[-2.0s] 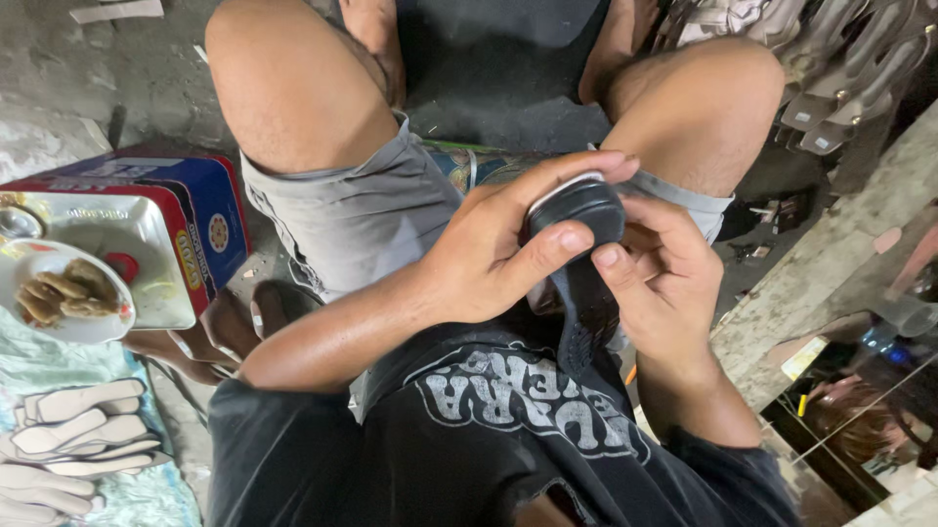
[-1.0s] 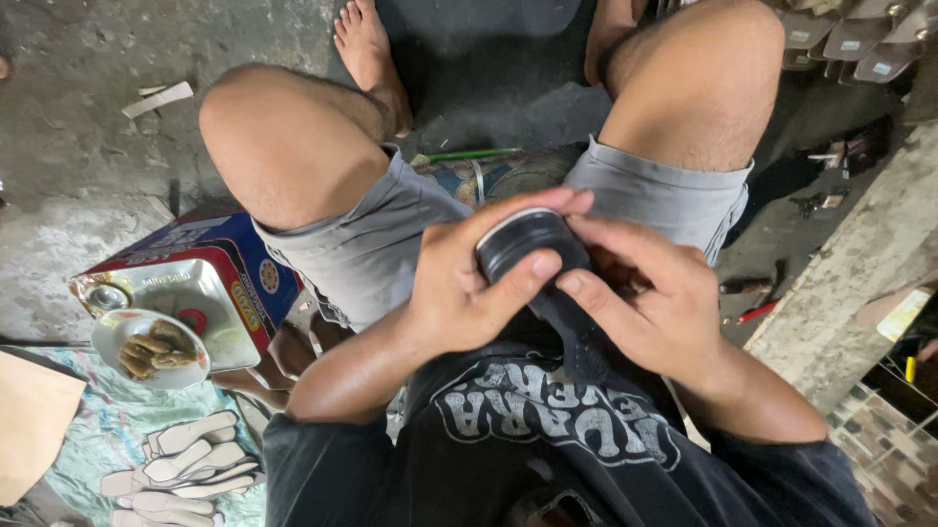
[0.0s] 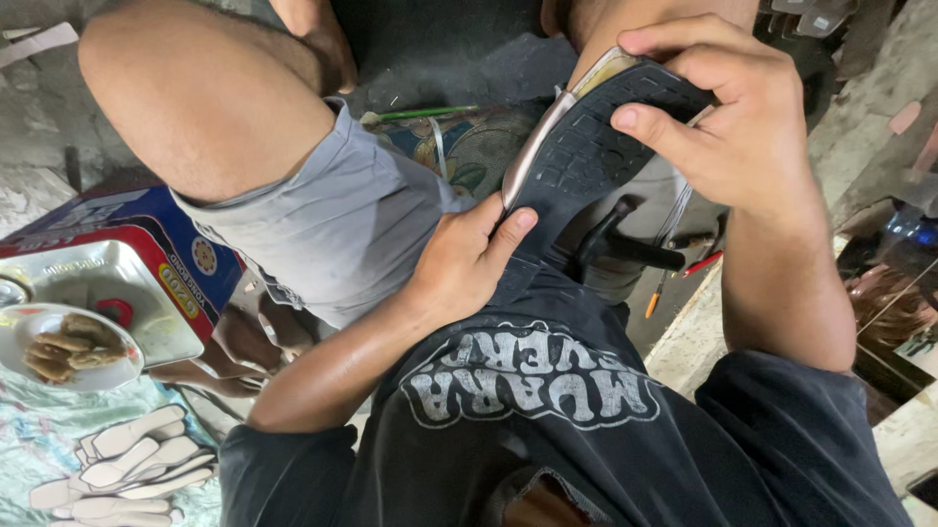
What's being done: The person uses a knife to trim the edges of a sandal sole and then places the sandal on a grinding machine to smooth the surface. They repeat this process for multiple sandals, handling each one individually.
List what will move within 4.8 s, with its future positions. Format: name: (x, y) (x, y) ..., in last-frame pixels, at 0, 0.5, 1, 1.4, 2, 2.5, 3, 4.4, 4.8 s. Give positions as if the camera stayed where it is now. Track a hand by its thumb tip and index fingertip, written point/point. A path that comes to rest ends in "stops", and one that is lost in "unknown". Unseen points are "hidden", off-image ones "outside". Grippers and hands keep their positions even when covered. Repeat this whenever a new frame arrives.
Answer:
pale pink slide sandal with black sole: (579, 154) (579, 148) (569, 178) (581, 205) (578, 200) (574, 213) (535, 180) (631, 152) (634, 149)
left hand: (526, 217)/(522, 206) (551, 186)/(536, 130) (543, 189)/(536, 169) (554, 230)/(567, 195) (542, 223)/(541, 199) (547, 227)/(547, 204) (548, 168)/(518, 151) (638, 169)/(652, 146) (637, 164)/(639, 143)
right hand: (628, 117)/(652, 93) (631, 132)/(643, 104) (606, 180)/(614, 149) (601, 236)/(614, 204) (619, 215)/(645, 184) (624, 211)/(635, 192) (558, 204)/(579, 162) (641, 182)/(666, 143) (673, 190)/(686, 152)

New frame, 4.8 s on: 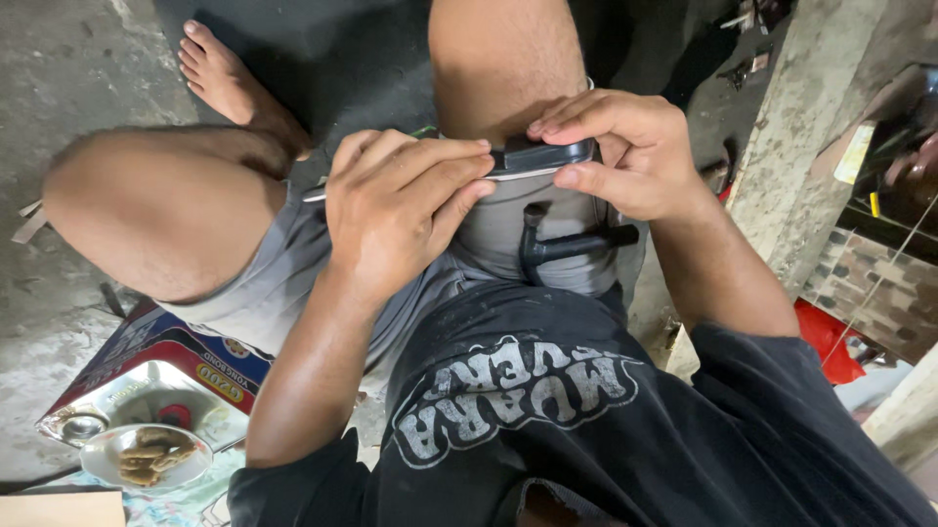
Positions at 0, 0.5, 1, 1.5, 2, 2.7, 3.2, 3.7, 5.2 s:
pale pink slide sandal with black sole: (491, 164) (517, 168) (586, 272) (296, 279) (293, 268) (353, 252) (358, 213) (333, 157) (343, 265)
black-handled hammer: (575, 244) (575, 244) (575, 244) (575, 244) (575, 244) (575, 244) (575, 244) hidden (508, 229)
left hand: (489, 182)/(481, 164) (501, 190)/(485, 167) (564, 358)/(516, 313) (346, 376)/(273, 367) (330, 282)/(247, 268) (380, 334)/(333, 305) (212, 315)/(244, 254) (333, 235)/(288, 181) (370, 300)/(252, 187)
right hand: (557, 183)/(553, 144) (583, 187)/(564, 149) (664, 404)/(656, 339) (358, 389)/(296, 346) (325, 251)/(298, 232) (372, 321)/(371, 294) (392, 369)/(399, 317) (392, 189)/(370, 173) (499, 278)/(449, 270)

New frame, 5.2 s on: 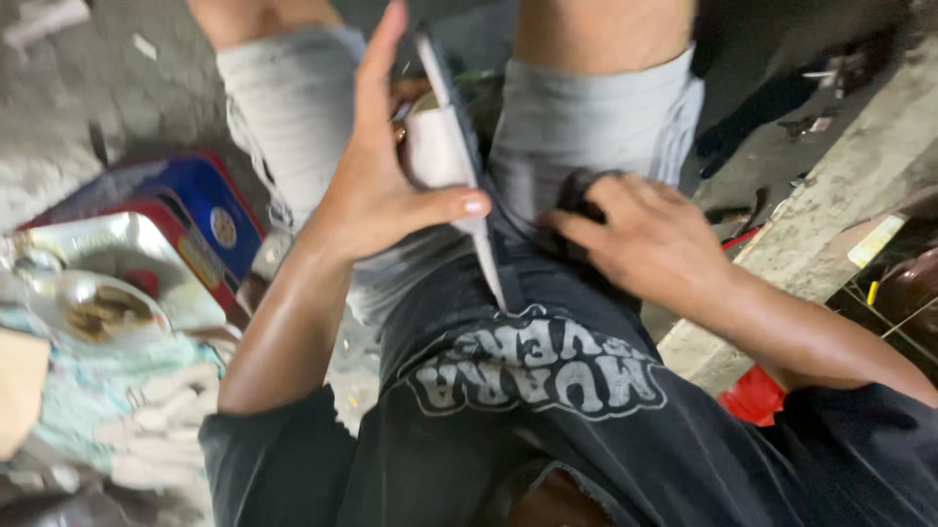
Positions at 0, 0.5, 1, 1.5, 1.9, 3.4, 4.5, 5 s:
pale pink slide sandal with black sole: (457, 161) (462, 175) (462, 181) (450, 177) (474, 148) (491, 143) (514, 207) (517, 215)
black-handled hammer: (583, 198) (590, 242) (587, 228) (572, 156) (618, 154) (644, 186) (691, 243) (647, 250)
left hand: (477, 209)/(385, 33) (478, 249)/(433, 71) (490, 263)/(445, 90) (474, 224)/(432, 87) (480, 164)/(442, 31) (524, 179)/(513, 83) (552, 283)/(601, 116) (539, 260)/(555, 172)
right hand: (592, 237)/(549, 210) (549, 265)/(540, 247) (531, 261)/(519, 247) (504, 167)/(501, 148) (555, 170)/(548, 146) (576, 190)/(574, 167) (617, 262)/(608, 245) (586, 259)/(584, 245)

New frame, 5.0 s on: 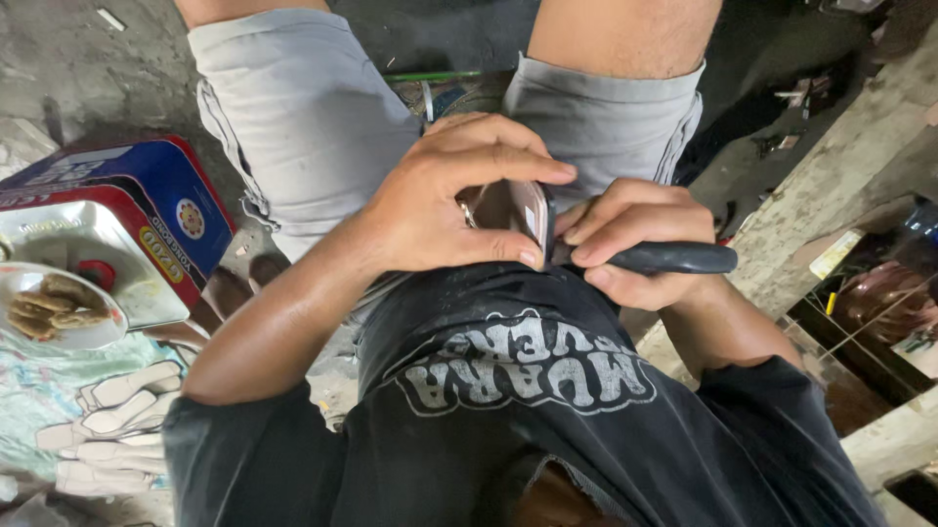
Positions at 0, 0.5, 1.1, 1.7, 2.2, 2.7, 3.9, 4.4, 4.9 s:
pale pink slide sandal with black sole: (520, 217) (517, 226) (497, 236) (497, 251) (498, 255) (497, 234) (504, 186) (537, 182) (516, 174)
black-handled hammer: (648, 258) (648, 265) (644, 286) (627, 267) (617, 264) (636, 244) (627, 214) (620, 227) (668, 252)
left hand: (540, 264)/(563, 174) (536, 263)/(560, 195) (531, 296)/(553, 256) (532, 319)/(552, 201) (514, 298)/(542, 198) (519, 284)/(533, 216) (522, 241)/(538, 125) (530, 201)/(535, 123) (465, 146)/(339, 38)
right hand: (583, 265)/(582, 250) (584, 270)/(584, 259) (590, 297)/(584, 285) (573, 305)/(561, 289) (569, 291)/(558, 280) (584, 269)/(574, 252) (570, 227)/(562, 208) (559, 220)/(564, 177) (609, 213)/(640, 198)

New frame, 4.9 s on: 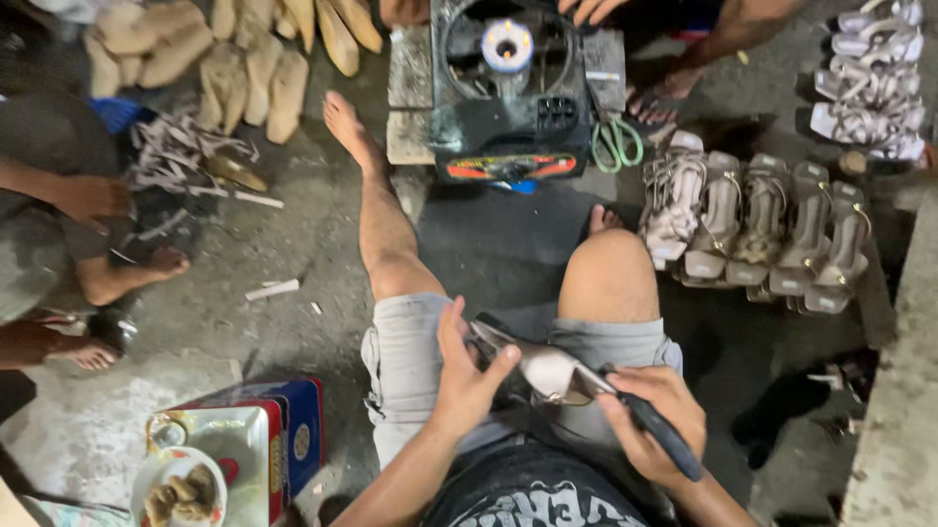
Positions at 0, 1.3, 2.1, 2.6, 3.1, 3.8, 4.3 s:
pale pink slide sandal with black sole: (545, 369) (536, 375) (550, 386) (561, 381) (614, 333) (582, 346) (647, 368)
black-handled hammer: (652, 425) (615, 412) (627, 396) (641, 406) (635, 424) stops
left hand: (516, 354)/(458, 301) (553, 443)/(546, 350) (544, 396)/(533, 327) (557, 399)/(549, 329) (598, 334)/(647, 291) (557, 334)/(560, 329) (643, 310)/(642, 289)
right hand: (604, 394)/(617, 378) (564, 408)/(560, 395) (586, 405)/(583, 392) (605, 412)/(594, 390) (681, 383)/(677, 357) (613, 352)/(620, 353) (664, 363)/(648, 380)

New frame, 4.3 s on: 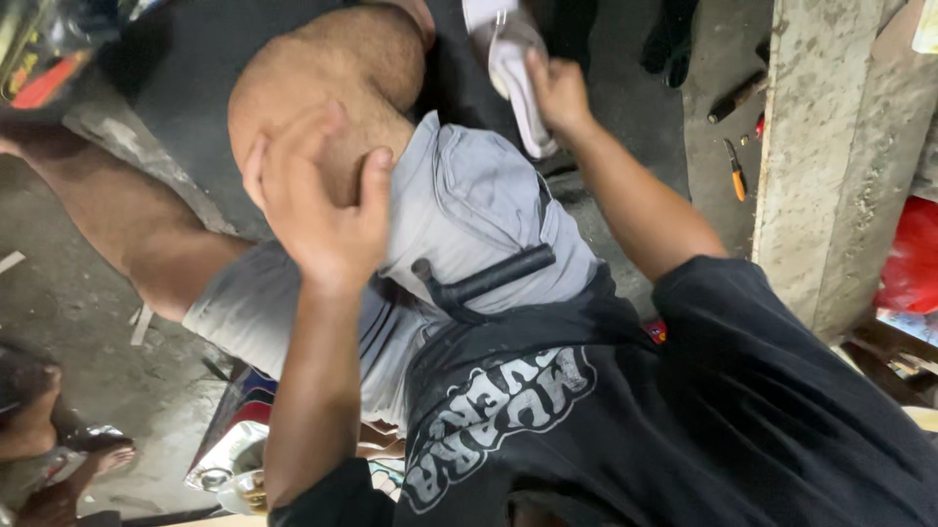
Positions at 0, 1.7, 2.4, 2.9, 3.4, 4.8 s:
pale pink slide sandal with black sole: (513, 66) hidden hidden outside stops
left hand: (375, 147)/(340, 123) (397, 132)/(401, 107) (391, 144)/(375, 122) outside outside outside

